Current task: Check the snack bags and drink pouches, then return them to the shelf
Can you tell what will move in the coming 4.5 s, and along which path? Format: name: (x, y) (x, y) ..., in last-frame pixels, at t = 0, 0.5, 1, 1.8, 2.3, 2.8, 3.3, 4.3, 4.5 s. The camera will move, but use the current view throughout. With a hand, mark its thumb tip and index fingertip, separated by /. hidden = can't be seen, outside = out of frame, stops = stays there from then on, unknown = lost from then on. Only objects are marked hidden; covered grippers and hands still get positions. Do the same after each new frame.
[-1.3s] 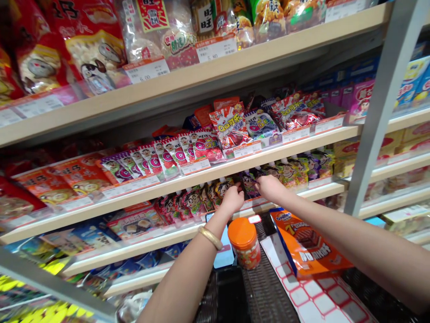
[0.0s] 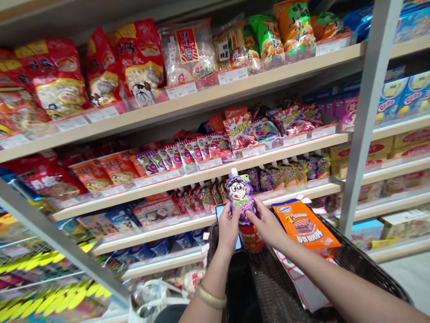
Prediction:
purple grape drink pouch: (240, 196) (243, 196) (245, 197) (245, 198) (245, 198) (246, 198) (237, 199) (232, 201) (233, 201)
left hand: (239, 206)/(239, 200) (245, 217)/(238, 200) (246, 217)/(237, 202) (247, 219)/(238, 204) (248, 219)/(239, 205) (244, 217)/(236, 208) (238, 214)/(237, 210) (228, 212)/(237, 212) (228, 212)/(237, 214)
right hand: (246, 212)/(244, 199) (250, 212)/(247, 198) (250, 213)/(248, 201) (251, 214)/(249, 201) (251, 214)/(250, 203) (251, 216)/(252, 206) (249, 223)/(242, 215) (250, 230)/(237, 219) (250, 230)/(237, 217)

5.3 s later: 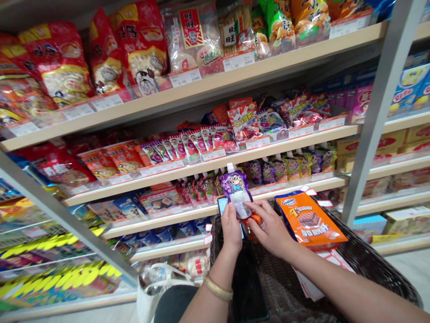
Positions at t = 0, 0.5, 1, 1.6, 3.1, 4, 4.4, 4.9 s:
purple grape drink pouch: (236, 191) (244, 191) (254, 197) (255, 201) (245, 177) (243, 174) hidden hidden
left hand: (232, 201)/(241, 206) (238, 205)/(244, 194) (252, 211)/(241, 195) (253, 214)/(245, 202) (244, 183)/(242, 187) (247, 179)/(254, 175) (248, 176)/(252, 168) (253, 180)/(252, 169)
right hand: (251, 219)/(241, 204) (250, 216)/(250, 196) (257, 211)/(253, 199) (263, 207)/(271, 185) (249, 179)/(247, 174) (254, 175)/(250, 171) (254, 173)/(252, 169) (259, 181)/(253, 173)

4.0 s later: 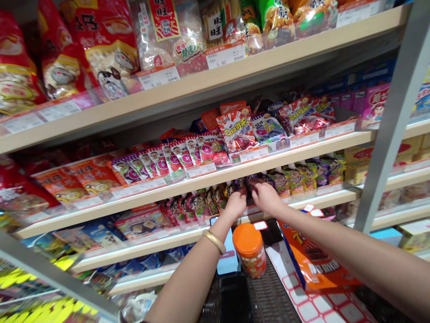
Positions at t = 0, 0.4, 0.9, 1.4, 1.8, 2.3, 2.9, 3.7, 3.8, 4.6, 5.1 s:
purple grape drink pouch: (253, 185) (250, 185) (249, 191) (248, 197) (246, 206) (238, 231) (243, 215) (240, 213) (240, 213) (242, 213) (245, 213)
left hand: (244, 195)/(252, 190) (245, 192)/(249, 181) (251, 196)/(250, 183) (250, 194)/(247, 188) (237, 196)/(238, 195) (224, 213)/(219, 200) (255, 239)/(243, 216) (250, 237)/(235, 214) (250, 237)/(235, 214) (252, 237)/(236, 216) (243, 231)/(240, 222)
right hand: (253, 191)/(248, 185) (252, 189)/(250, 182) (258, 200)/(251, 189) (262, 213)/(249, 200) (265, 227)/(256, 203) (242, 237)/(256, 194) (250, 225)/(248, 209) (251, 234)/(250, 210) (251, 233)/(250, 210) (250, 234)/(251, 216) (252, 235)/(252, 226)

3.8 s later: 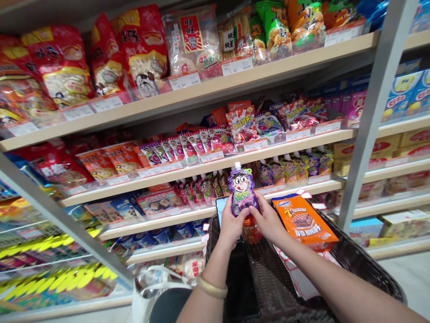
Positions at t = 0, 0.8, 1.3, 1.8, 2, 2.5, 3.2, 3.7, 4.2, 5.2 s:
purple grape drink pouch: (241, 190) (244, 189) (246, 187) (237, 191) (232, 192) (233, 193) (233, 193) (233, 193) (238, 192) (247, 203)
left hand: (249, 208)/(238, 192) (250, 207)/(238, 193) (243, 201)/(241, 197) (240, 201)/(241, 197) (231, 199)/(238, 200) (228, 199)/(236, 200) (229, 200)/(236, 200) (229, 200)/(236, 200) (230, 202)/(238, 197) (252, 210)/(239, 197)
right hand: (250, 207)/(249, 190) (249, 205)/(250, 194) (250, 204)/(251, 199) (245, 216)/(237, 204) (243, 222)/(232, 216) (245, 224)/(234, 212) (246, 222)/(237, 203) (246, 222)/(237, 204) (245, 219)/(244, 199) (253, 211)/(246, 199)

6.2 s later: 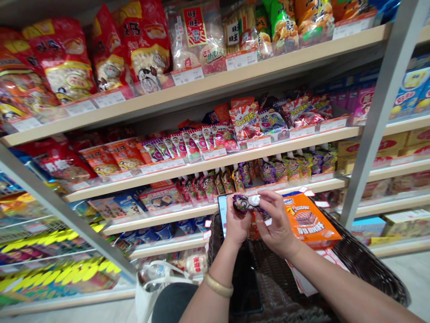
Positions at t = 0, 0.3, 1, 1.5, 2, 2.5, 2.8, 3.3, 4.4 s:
purple grape drink pouch: (250, 204) (249, 204) (248, 203) (253, 199) (247, 175) (247, 177) (245, 176) (246, 172) hidden
left hand: (256, 208)/(241, 198) (255, 208)/(242, 198) (254, 206)/(241, 199) (249, 203)/(242, 196) (242, 181)/(244, 183) (241, 183)/(246, 189) (244, 182)/(247, 188) (250, 180)/(253, 178) (254, 174)/(262, 172)
right hand: (259, 213)/(257, 202) (259, 214)/(257, 203) (258, 214)/(255, 201) (257, 204)/(252, 194) (259, 172)/(248, 169) (254, 174)/(251, 175) (247, 180)/(249, 177) (267, 175)/(260, 173) (275, 184)/(264, 175)

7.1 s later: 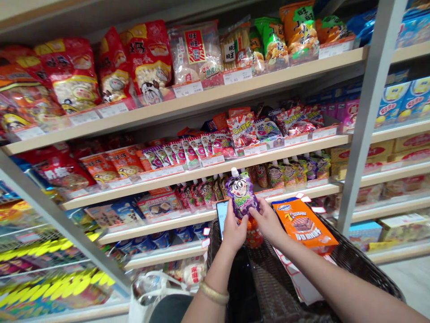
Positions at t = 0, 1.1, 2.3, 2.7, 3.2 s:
purple grape drink pouch: (241, 195) (247, 189) (229, 197) stops
right hand: (249, 208)/(248, 200) (251, 206)/(254, 198) (242, 223)/(234, 211) stops

